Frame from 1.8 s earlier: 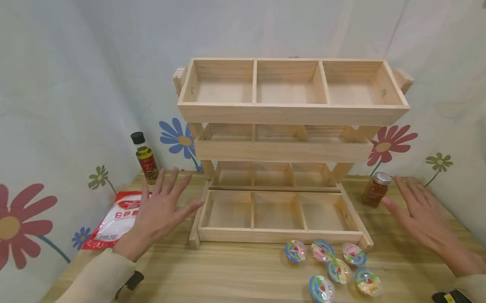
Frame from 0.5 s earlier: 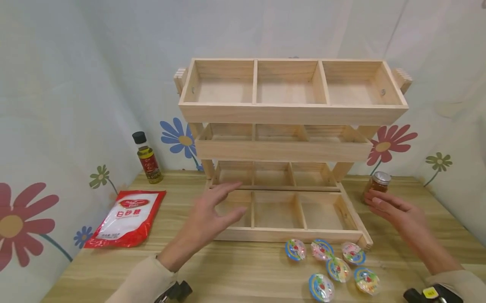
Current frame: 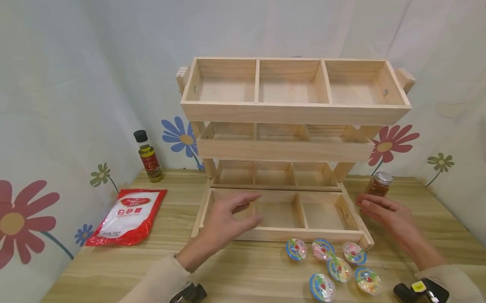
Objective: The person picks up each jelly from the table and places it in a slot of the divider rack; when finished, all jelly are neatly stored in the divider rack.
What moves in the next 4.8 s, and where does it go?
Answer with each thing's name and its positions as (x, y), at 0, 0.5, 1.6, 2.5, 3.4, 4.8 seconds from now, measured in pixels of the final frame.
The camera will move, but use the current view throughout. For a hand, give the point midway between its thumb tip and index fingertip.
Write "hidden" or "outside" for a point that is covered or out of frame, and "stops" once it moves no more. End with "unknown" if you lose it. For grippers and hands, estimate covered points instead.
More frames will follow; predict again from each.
small jelly cup with colorful lid: (296, 249) (296, 249) (296, 249) (297, 251) (299, 254) (266, 210)
left hand: (258, 204) (275, 216) (293, 238) (293, 246) (295, 254) (263, 211)

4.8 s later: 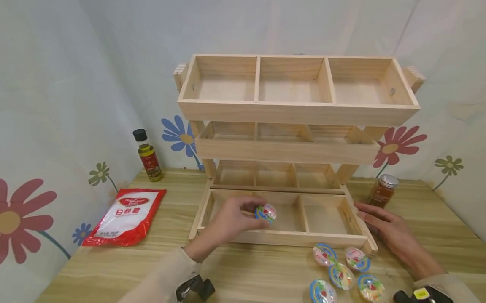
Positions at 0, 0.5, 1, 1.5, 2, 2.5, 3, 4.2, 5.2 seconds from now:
small jelly cup with colorful lid: (266, 213) (252, 201) (244, 198) (243, 200) (243, 202) stops
left hand: (263, 214) (250, 201) (242, 198) (242, 200) (241, 202) (241, 201) (240, 201) (285, 225) (312, 261)

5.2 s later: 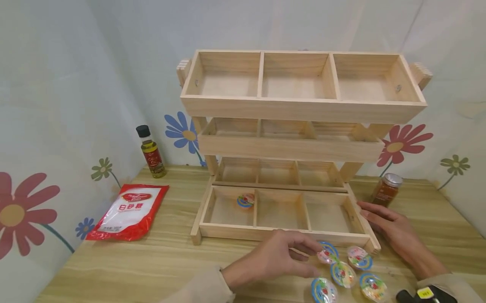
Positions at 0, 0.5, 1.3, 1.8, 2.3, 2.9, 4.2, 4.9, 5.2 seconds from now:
small jelly cup with colorful lid: (324, 291) (324, 291) (325, 290) (324, 289) (325, 290) (302, 251) (240, 210) (243, 213) (244, 214)
left hand: (314, 258) (318, 275) (315, 286) (316, 287) (319, 288) (296, 249) (237, 208) (239, 213) (239, 213)

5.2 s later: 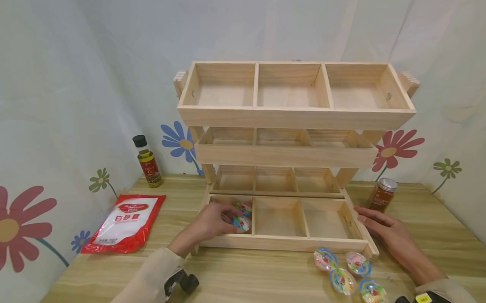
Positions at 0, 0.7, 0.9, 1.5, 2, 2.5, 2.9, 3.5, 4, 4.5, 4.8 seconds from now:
left hand: (237, 222) (233, 217) (232, 213) (258, 211) (282, 218) (310, 235) (319, 247) (320, 253) (320, 256) stops

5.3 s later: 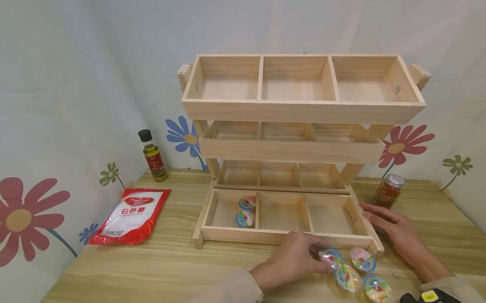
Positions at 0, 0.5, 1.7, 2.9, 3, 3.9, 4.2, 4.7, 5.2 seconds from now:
small jelly cup with colorful lid: (330, 258) (329, 258) (300, 213) (292, 212) (292, 211) (294, 207) stops
left hand: (325, 257) (323, 256) (295, 212) (289, 210) (289, 209) (289, 206) (290, 204) (289, 202) (303, 208)

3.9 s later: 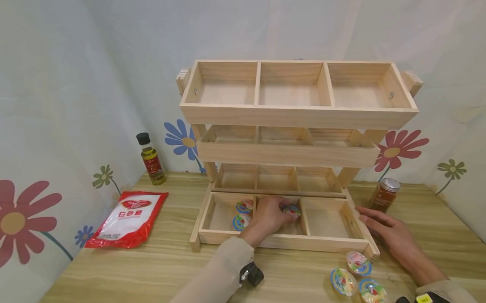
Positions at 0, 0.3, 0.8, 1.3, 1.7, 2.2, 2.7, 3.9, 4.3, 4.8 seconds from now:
small yellowish jelly cup with colorful lid: (343, 281) (343, 281) (343, 281) (343, 281) (343, 281) (343, 281) (343, 281) (344, 281) (343, 281) (338, 271)
left hand: (286, 209) (287, 208) (286, 206) (300, 212) (320, 233) (330, 246) (332, 257) (338, 278) (338, 278) (332, 269)

